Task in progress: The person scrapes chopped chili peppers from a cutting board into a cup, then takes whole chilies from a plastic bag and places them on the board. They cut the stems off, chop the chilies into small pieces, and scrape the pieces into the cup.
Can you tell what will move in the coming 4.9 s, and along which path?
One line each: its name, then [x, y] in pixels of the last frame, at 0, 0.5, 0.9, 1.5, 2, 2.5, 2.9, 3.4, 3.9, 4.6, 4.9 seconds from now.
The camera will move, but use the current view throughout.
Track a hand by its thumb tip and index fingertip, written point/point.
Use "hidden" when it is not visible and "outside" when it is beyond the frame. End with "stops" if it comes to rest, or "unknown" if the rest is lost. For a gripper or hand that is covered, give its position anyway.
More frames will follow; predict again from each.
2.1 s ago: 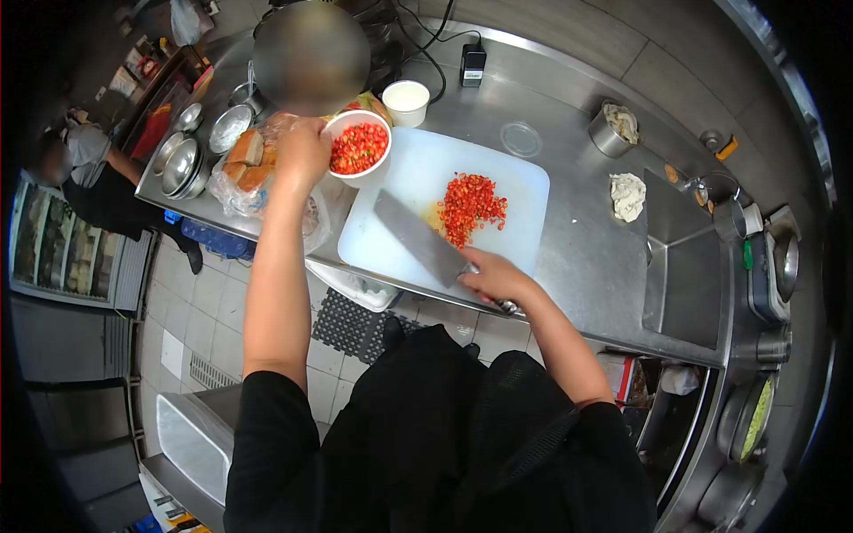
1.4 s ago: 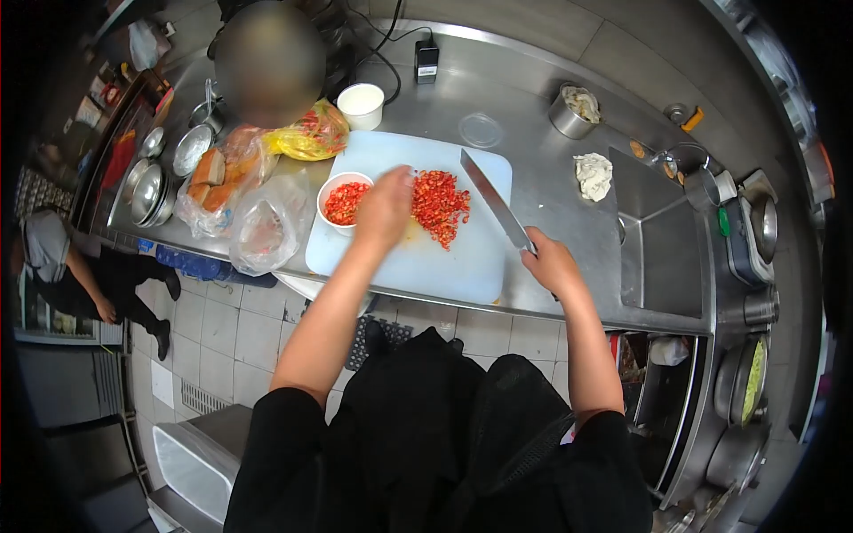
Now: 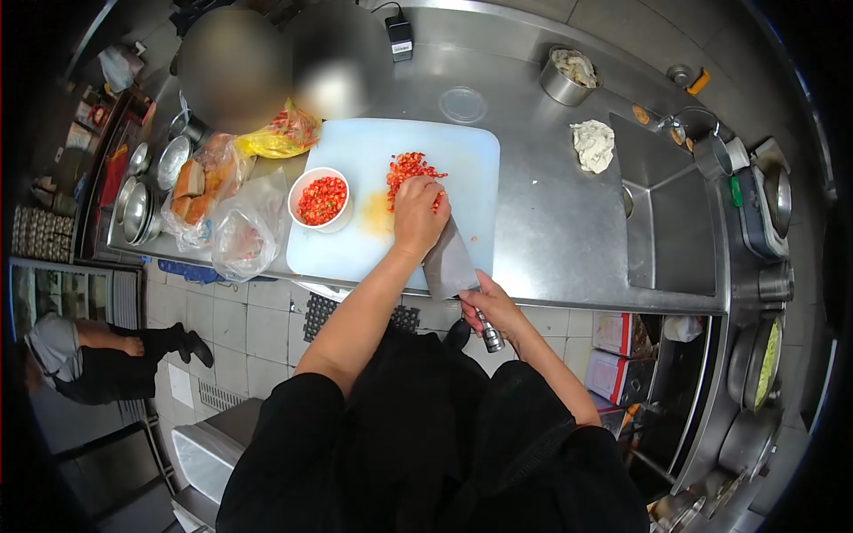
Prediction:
steel cleaver: [450, 264] [388, 255] [401, 248] [459, 243] [475, 224] [452, 231] [357, 262] [431, 174] [406, 165] [360, 170] [351, 163]
white paper cup: [320, 200] [320, 200] [320, 200] [320, 200] [320, 200] [316, 204] [247, 160] [307, 231] [266, 258] [251, 297] [245, 297]
pile of chopped red chili: [413, 177] [400, 179] [400, 179] [397, 185] [403, 184] [396, 185] [398, 183] [398, 183] [396, 185] [400, 199] [400, 199]
left hand: [445, 196]/[440, 188] [351, 175]/[344, 169] [330, 181]/[325, 176] [347, 165]/[323, 147] [322, 154]/[321, 143] [295, 188]/[294, 192] [227, 152]/[228, 154] [288, 218]/[289, 225] [245, 253]/[250, 259] [224, 299]/[233, 303] [218, 300]/[227, 304]
right hand: [461, 294]/[463, 288] [404, 281]/[405, 272] [437, 294]/[433, 280] [489, 294]/[486, 282] [498, 282]/[499, 274] [491, 283]/[493, 271] [406, 286]/[407, 270] [473, 225]/[475, 213] [465, 187]/[456, 177] [428, 162]/[408, 159] [420, 154]/[399, 153]

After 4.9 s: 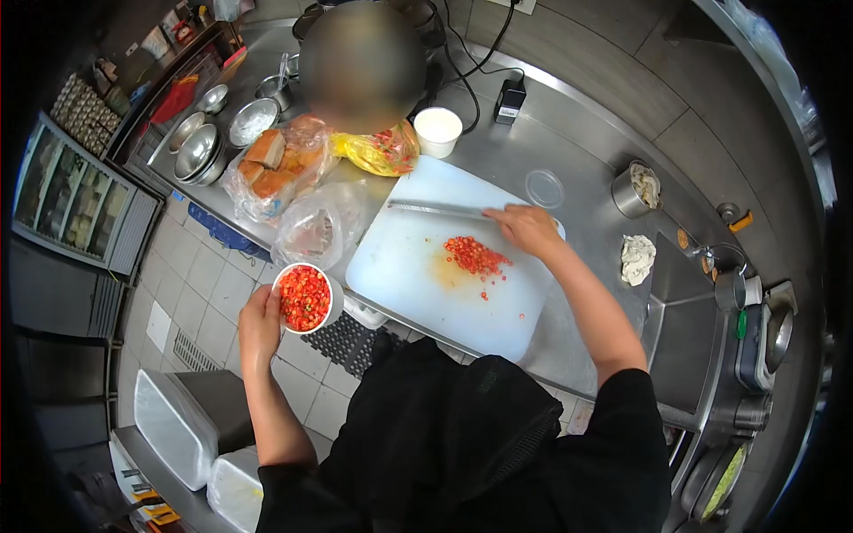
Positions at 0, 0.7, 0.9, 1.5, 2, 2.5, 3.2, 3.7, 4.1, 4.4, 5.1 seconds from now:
steel cleaver: [443, 209] [505, 230] [517, 234] [527, 271] [537, 301] [541, 297] [548, 298] [549, 297] [553, 302] [564, 315] [516, 318]
white paper cup: [305, 297] [346, 258] [382, 219] [413, 203] stops
white paper cup: [437, 131] [437, 131] [437, 131] [437, 131] [437, 131] [437, 131] [437, 131] [471, 156] [497, 168] [491, 193] [491, 193]
clear round plastic lid: [437, 124] [437, 124] [437, 124] [437, 124] [441, 121] [443, 121] [474, 109] [534, 173] stops
pile of chopped red chili: [475, 257] [475, 257] [475, 257] [475, 257] [475, 257] [475, 257] [475, 257] [475, 257] [475, 257] [475, 257] [512, 275]
left hand: [273, 287]/[277, 293] [313, 243]/[311, 248] [350, 202]/[346, 210] [420, 152]/[409, 147] [436, 142]/[438, 134] [440, 133]/[446, 131] [454, 108]/[466, 99] [490, 153]/[487, 141] [482, 177]/[481, 176] [493, 244]/[490, 230] [520, 279]/[519, 261]
right hand: [506, 227]/[488, 219] [560, 248]/[547, 239] [560, 270]/[551, 257] [547, 324]/[550, 308] [539, 354]/[547, 341] [540, 348]/[548, 335] [541, 350]/[546, 339] [542, 351]/[547, 341] [544, 347]/[545, 342] [556, 352]/[553, 360] [508, 352]/[505, 360]

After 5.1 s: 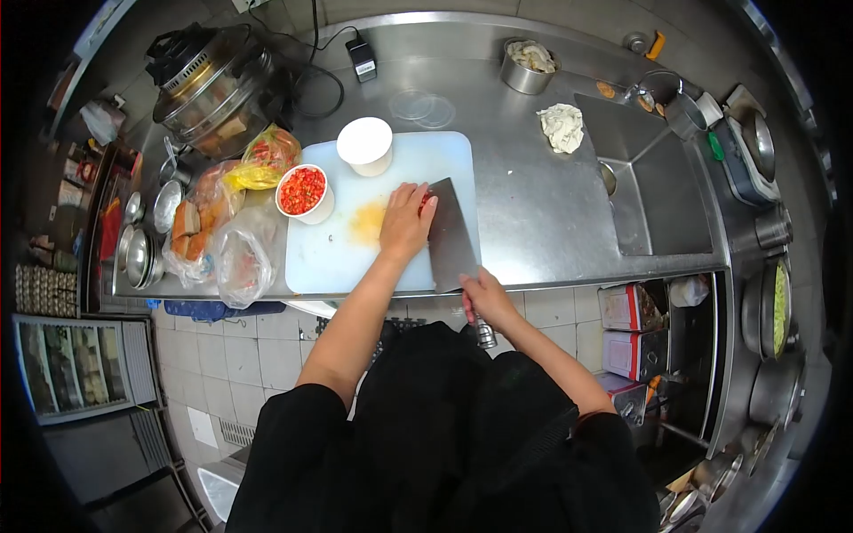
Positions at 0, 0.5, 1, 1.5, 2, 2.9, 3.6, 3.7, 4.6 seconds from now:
steel cleaver: [452, 240] [425, 232] [465, 211] [487, 218] [390, 247] [412, 190] [556, 242] [566, 250] [551, 236]
white paper cup: [365, 145] [365, 145] [365, 145] [365, 145] [365, 145] [365, 145] [397, 117] [415, 112] [483, 115]
pile of chopped red chili: [425, 203] [399, 183] [377, 166] [351, 147] [351, 147] [351, 147] [395, 120] [413, 114] [480, 117]
left hand: [433, 201]/[426, 186] [405, 176]/[398, 166] [382, 131]/[374, 135] [322, 197]/[321, 198] [326, 246]/[313, 235] [359, 166]/[332, 139] [370, 117]/[369, 122] [389, 105]/[387, 114] [274, 153]/[270, 160]
right hand: [460, 276]/[464, 285] [428, 269]/[431, 274] [479, 253]/[477, 257] [494, 251]/[495, 256] [409, 278]/[414, 284] [433, 225]/[436, 230] [563, 284]/[563, 287] [572, 291]/[572, 295] [564, 278]/[561, 278]

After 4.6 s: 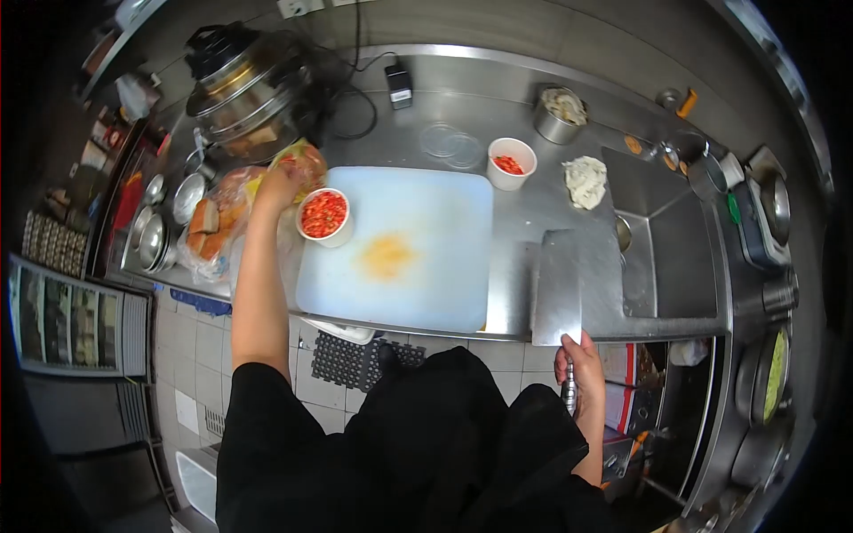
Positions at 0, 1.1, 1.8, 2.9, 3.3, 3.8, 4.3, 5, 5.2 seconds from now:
steel cleaver: [558, 292] [494, 276] [409, 216] [430, 231] stops
clear plastic bag of chilies: [287, 264] [287, 264] [276, 271] [264, 259] [273, 268] [260, 255] [239, 254] [264, 265] [264, 262]
left hand: [302, 170]/[297, 175] [287, 144]/[295, 147] [245, 243]/[248, 236] [242, 267]/[247, 261] [245, 273]/[244, 278] [260, 265]/[260, 264] [258, 273]/[260, 264] [274, 282]/[270, 261] [267, 281]/[265, 257]
right hand: [565, 336]/[562, 336] [476, 324]/[486, 314] [380, 248]/[377, 223] [256, 250]/[258, 252] [316, 265]/[319, 272] [278, 241]/[278, 226] [257, 233]/[252, 217] [297, 283]/[294, 275] [329, 288]/[330, 279]

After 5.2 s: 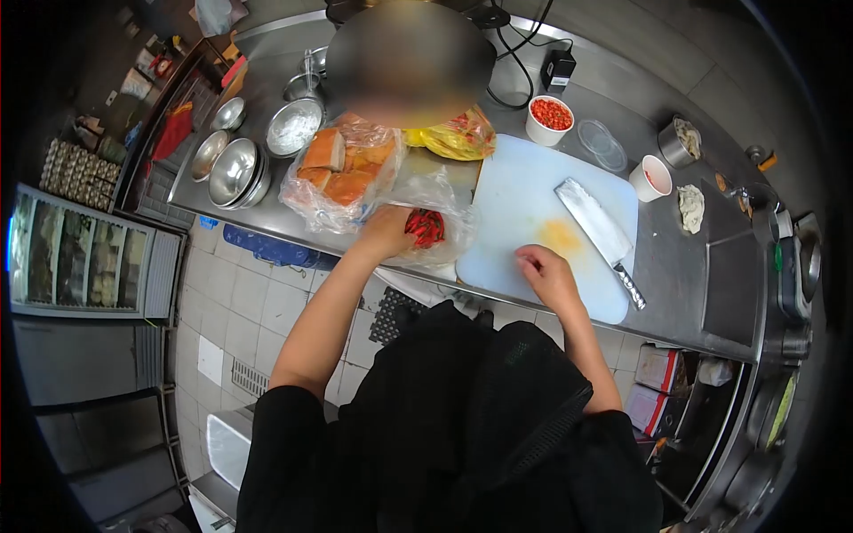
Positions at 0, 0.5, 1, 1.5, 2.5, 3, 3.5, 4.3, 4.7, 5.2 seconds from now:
steel cleaver: [596, 224] [596, 224] [596, 224] [596, 227] [605, 241] stops
handful of whole red chilies: [424, 227] [424, 225] [423, 219] [452, 225] [530, 222] [534, 225] [540, 229] [542, 222] [530, 222] [538, 224]
left hand: [415, 241]/[413, 213] [417, 237]/[412, 221] [418, 218]/[417, 205] [450, 228]/[460, 221] [525, 226]/[523, 216] [546, 225]/[544, 223] [549, 227]/[547, 222] [545, 229]/[547, 219] [535, 203]/[532, 200] [539, 216]/[536, 212]
right hand: [520, 265]/[518, 255] [554, 273]/[552, 267] [580, 299]/[579, 293] [625, 281]/[633, 271] [605, 297]/[610, 291] stops

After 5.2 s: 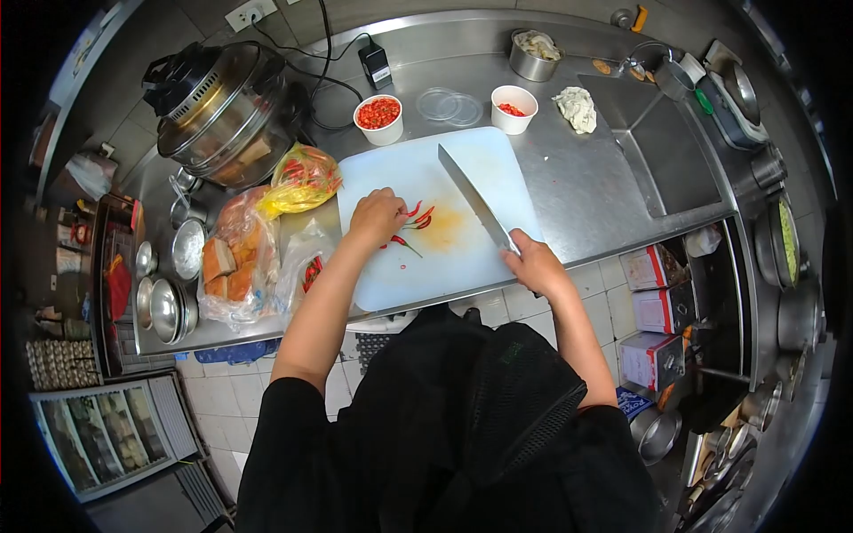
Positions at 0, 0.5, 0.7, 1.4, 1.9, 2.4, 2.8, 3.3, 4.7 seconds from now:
steel cleaver: [476, 201] [475, 199] [475, 200] [431, 191] [431, 193] [428, 191] [428, 194] [426, 196] [420, 195]
left hand: [403, 217]/[399, 214] [418, 222]/[414, 215] [422, 228]/[418, 219] [438, 231]/[439, 230] [440, 233]/[439, 230] [441, 233]/[438, 230] [440, 235]/[435, 227] [439, 235]/[436, 231] [430, 233]/[431, 232]
right hand: [505, 253]/[513, 248] [504, 253]/[513, 247] [505, 252]/[512, 245] [470, 224]/[473, 221] [464, 231]/[471, 226] [461, 222]/[470, 221] [460, 229]/[468, 226] [457, 233]/[467, 235] [448, 233]/[456, 229]

